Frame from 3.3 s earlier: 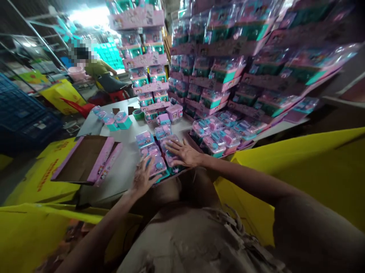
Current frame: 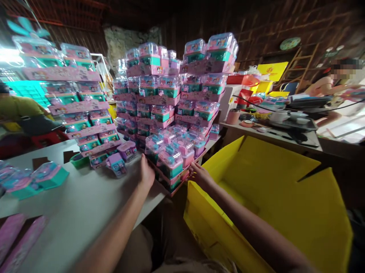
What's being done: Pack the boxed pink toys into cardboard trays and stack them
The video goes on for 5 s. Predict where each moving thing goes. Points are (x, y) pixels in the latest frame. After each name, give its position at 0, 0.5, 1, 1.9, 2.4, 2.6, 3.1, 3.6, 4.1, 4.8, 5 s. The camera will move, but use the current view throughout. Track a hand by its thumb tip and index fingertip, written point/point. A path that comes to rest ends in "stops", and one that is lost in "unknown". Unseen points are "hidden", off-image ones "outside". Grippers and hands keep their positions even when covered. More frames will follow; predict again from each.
pink-edged cardboard tray: (9, 234) (9, 234) outside outside (44, 222) (114, 232) (120, 228) (120, 225) (120, 225) (120, 223) (119, 222)
pink-edged cardboard tray: (24, 244) (24, 244) (24, 244) (12, 242) (9, 239) stops
purple toy case with clear lid: (117, 165) (117, 165) (117, 165) (117, 165) (117, 165) (117, 165) (117, 165) (112, 165) (117, 200) (117, 187) (117, 187)
left hand: (144, 151)/(155, 148) (98, 189)/(93, 182) outside outside (53, 229)/(64, 213) (70, 234)/(65, 225) (80, 228)/(81, 216) (78, 204)/(70, 197) (113, 205)/(106, 192) (122, 192)/(107, 191) (121, 193)/(107, 192)
right hand: (187, 160)/(191, 165) (160, 210)/(150, 194) (106, 244)/(86, 238) (54, 255)/(25, 250) (86, 189)/(88, 191) (126, 197)/(130, 200) (125, 187)/(127, 184) (115, 167)/(118, 157) (112, 196)/(109, 181) (130, 194)/(129, 187) (130, 189)/(131, 185)

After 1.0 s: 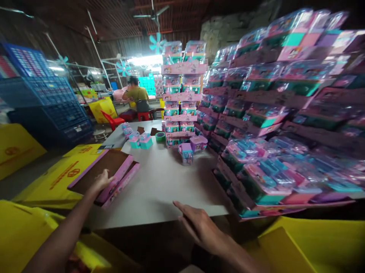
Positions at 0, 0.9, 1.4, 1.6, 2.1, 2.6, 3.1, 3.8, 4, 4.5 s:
pink-edged cardboard tray: (102, 173) (113, 160) (149, 173) (178, 211) (180, 210) (180, 207) (180, 207) (179, 205) (180, 204) (181, 208)
pink-edged cardboard tray: (117, 183) (129, 172) (127, 168) stops
purple toy case with clear lid: (186, 153) (186, 153) (186, 153) (186, 153) (186, 153) (184, 153) (186, 186) (182, 173) stops
left hand: (115, 176)/(110, 177) (116, 158)/(116, 159) (151, 180)/(156, 173) (151, 187)/(149, 179) (153, 187)/(155, 179) (159, 171)/(155, 163) (182, 189)/(177, 173) (185, 179)/(174, 171) (185, 180)/(174, 172) (185, 177)/(163, 168)
right hand: (180, 220)/(169, 204) (142, 194)/(133, 180) (169, 164)/(167, 165) (190, 187)/(191, 192) (191, 178)/(192, 175) (186, 155)/(190, 148) (185, 181)/(183, 167) (191, 186)/(191, 179) (193, 182)/(194, 178) (190, 141)/(204, 135)

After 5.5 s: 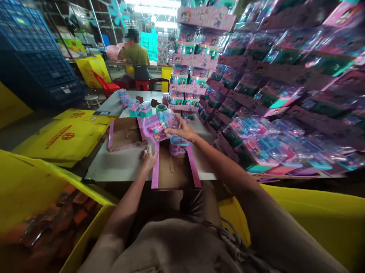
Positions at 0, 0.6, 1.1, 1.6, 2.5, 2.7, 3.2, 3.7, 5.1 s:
purple toy case with clear lid: (160, 125) (164, 140) (164, 141) (164, 142) (171, 140) (173, 140) (175, 140) (171, 139) (165, 141)
left hand: (154, 151)/(150, 146) (154, 150)/(155, 146) (152, 150)/(154, 145) (152, 143)/(151, 139) (179, 143)/(181, 132) (178, 141)/(181, 131) (179, 143)/(181, 132) (176, 141)/(176, 131) (166, 137)/(161, 122)
right hand: (163, 130)/(167, 117) (167, 144)/(163, 128) (168, 146)/(162, 132) (166, 147)/(161, 131) (188, 153)/(191, 152) (188, 151)/(190, 151) (189, 146)/(191, 150) (189, 141)/(189, 145) (188, 161)/(192, 158)

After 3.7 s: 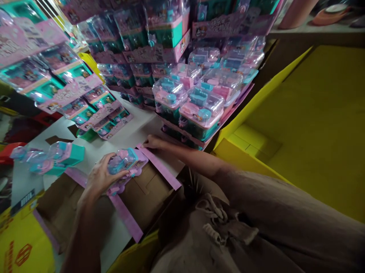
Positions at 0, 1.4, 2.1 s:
pink-edged cardboard tray: (143, 191) (146, 193) (150, 188)
purple toy case with clear lid: (118, 170) (109, 186) (109, 186)
left hand: (125, 167)/(116, 154) (105, 180)/(79, 174) (121, 177)/(111, 161)
right hand: (142, 147)/(145, 149) (155, 171)/(158, 160) (136, 167)/(115, 157)

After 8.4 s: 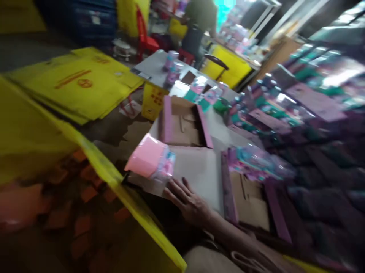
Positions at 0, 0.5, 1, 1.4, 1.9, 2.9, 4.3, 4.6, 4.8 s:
pink-edged cardboard tray: (254, 199) (254, 199) (254, 199) (254, 199) (254, 199) (254, 199) (283, 213) (300, 225) (300, 225)
pink toy case with clear lid: hidden (247, 184) (336, 250) (325, 230) (320, 231) (280, 214) hidden (278, 194) (278, 194)
right hand: (181, 200)/(163, 192) (255, 207)/(241, 183) outside/(332, 215) (363, 242)/(329, 202) outside/(315, 208) (309, 227)/(309, 194) (300, 233)/(289, 216) (308, 240)/(308, 220) (291, 239)/(285, 220)

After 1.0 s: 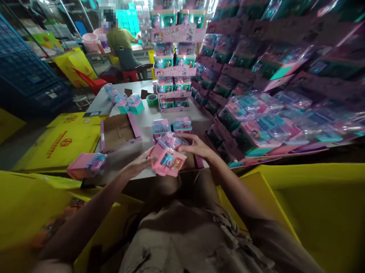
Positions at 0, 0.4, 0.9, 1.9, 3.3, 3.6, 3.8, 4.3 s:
pink toy case with clear lid: (169, 155) (183, 148) (186, 150) (177, 153) hidden (185, 141) stops
pink toy case with clear lid: (87, 165) (87, 165) (87, 165) (87, 165) (87, 165) (87, 165) (88, 168) (98, 167)
left hand: (160, 155)/(166, 149) (177, 159)/(175, 146) (179, 151)/(182, 151) (177, 165)/(168, 145) unknown
right hand: (175, 152)/(172, 139) (184, 144)/(182, 132) (198, 142)/(191, 138) (183, 151)/(185, 132) (205, 157)/(204, 150) (204, 158)/(205, 146) (197, 164)/(194, 154) (184, 169)/(179, 161)

